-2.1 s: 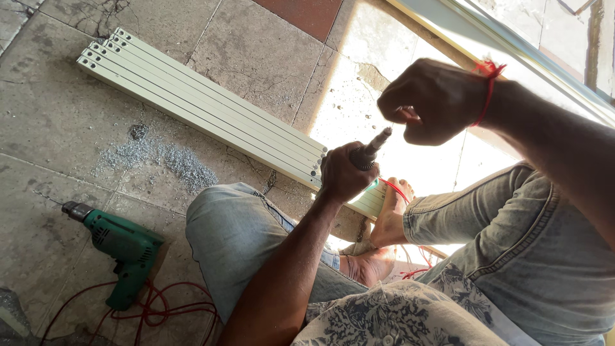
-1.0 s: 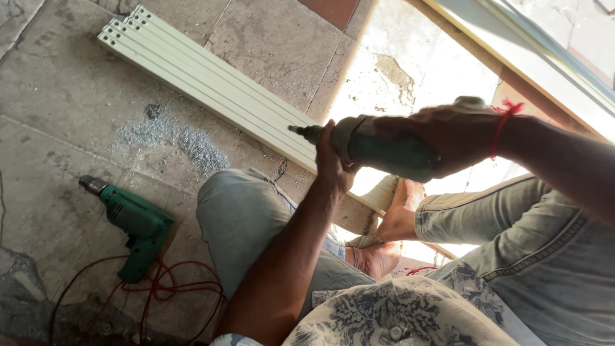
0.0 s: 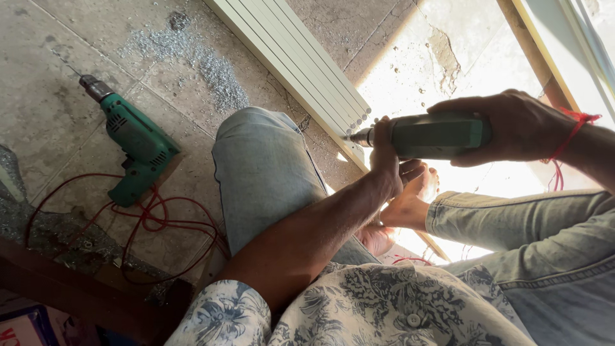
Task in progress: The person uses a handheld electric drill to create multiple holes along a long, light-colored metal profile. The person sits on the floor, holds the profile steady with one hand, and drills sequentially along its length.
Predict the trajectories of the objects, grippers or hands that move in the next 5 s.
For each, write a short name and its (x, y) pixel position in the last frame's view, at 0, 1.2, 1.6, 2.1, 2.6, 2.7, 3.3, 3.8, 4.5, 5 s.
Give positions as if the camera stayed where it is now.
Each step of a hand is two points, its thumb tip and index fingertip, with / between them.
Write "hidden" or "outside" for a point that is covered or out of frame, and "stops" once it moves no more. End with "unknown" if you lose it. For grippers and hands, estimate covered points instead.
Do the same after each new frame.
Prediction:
green electric drill with stepped bit: (428, 136) (418, 134) (408, 126) (415, 143) (406, 126) (411, 125) (414, 142) (429, 141) (418, 146) (431, 136)
left hand: (385, 118)/(408, 137) (375, 121)/(401, 134) (363, 120)/(395, 128) (370, 127)/(396, 136) (361, 121)/(392, 126) (366, 121)/(395, 128) (370, 128)/(393, 136) (379, 126)/(400, 134) (425, 114)/(425, 106) (385, 101)/(413, 108)
right hand: (450, 167)/(431, 111) (441, 164)/(425, 108) (439, 156)/(414, 106) (436, 178)/(418, 118) (437, 157)/(410, 109) (439, 156)/(415, 106) (438, 174)/(418, 119) (459, 174)/(430, 115) (468, 165)/(439, 119) (468, 185)/(440, 104)

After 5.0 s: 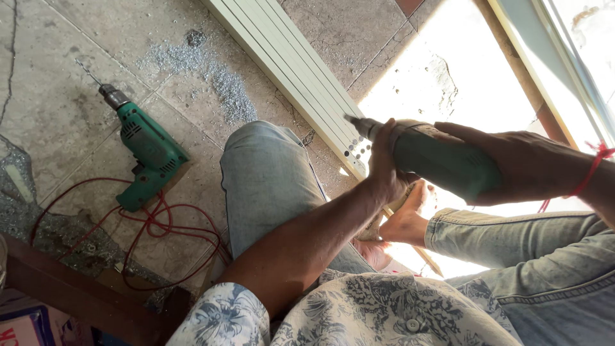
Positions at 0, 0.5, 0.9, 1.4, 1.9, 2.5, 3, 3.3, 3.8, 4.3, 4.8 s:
green electric drill with stepped bit: (432, 157) (434, 172) (432, 170) (418, 172) (432, 178) (423, 161) (414, 185) (412, 161) (428, 179) (414, 158) (426, 180)
left hand: (388, 121)/(415, 129) (393, 150)/(423, 166) (394, 151)/(420, 170) (384, 154)/(409, 164) (395, 157)/(413, 174) (387, 149)/(411, 165) (381, 162)/(405, 171) (378, 150)/(404, 162) (391, 157)/(411, 173) (381, 149)/(407, 159) (388, 160)/(411, 173)
right hand: (468, 206)/(441, 127) (468, 205)/(435, 151) (461, 204)/(434, 150) (453, 202)/(416, 151) (459, 212)/(425, 154) (455, 191)/(418, 141) (449, 219)/(412, 166) (449, 190)/(409, 152) (455, 214)/(426, 156) (448, 186)/(407, 140) (459, 211)/(420, 158)

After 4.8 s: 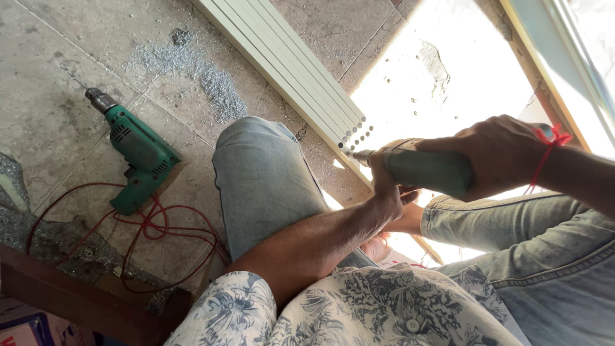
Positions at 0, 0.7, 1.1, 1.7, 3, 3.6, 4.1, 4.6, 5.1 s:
green electric drill with stepped bit: (419, 168) (419, 165) (447, 157) (412, 156) (398, 157) (402, 156) (404, 160) stops
left hand: (381, 151)/(405, 162) (378, 150)/(404, 160) (395, 139)/(419, 151) (423, 132)/(422, 121) (417, 144)/(414, 138) (419, 146)/(415, 139) (423, 154)/(418, 145) (425, 156)/(419, 147) (419, 156)/(416, 147)
right hand: (452, 198)/(411, 146) (451, 192)/(411, 143) (485, 194)/(447, 132) (468, 163)/(442, 116) (484, 97)/(485, 95) (480, 101)/(469, 90) (462, 122)/(474, 117) (456, 133)/(469, 122) (509, 74)/(504, 69)

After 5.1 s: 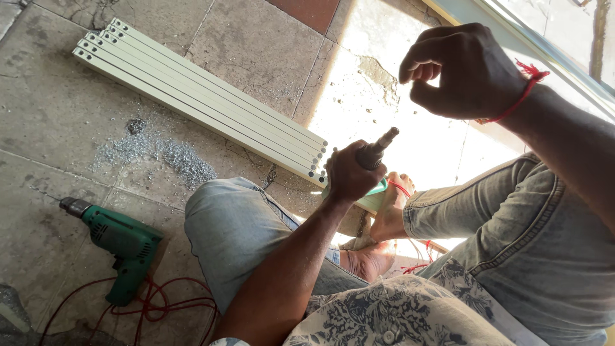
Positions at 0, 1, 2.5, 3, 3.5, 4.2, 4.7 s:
green electric drill with stepped bit: (368, 173) (363, 171) outside outside outside hidden hidden

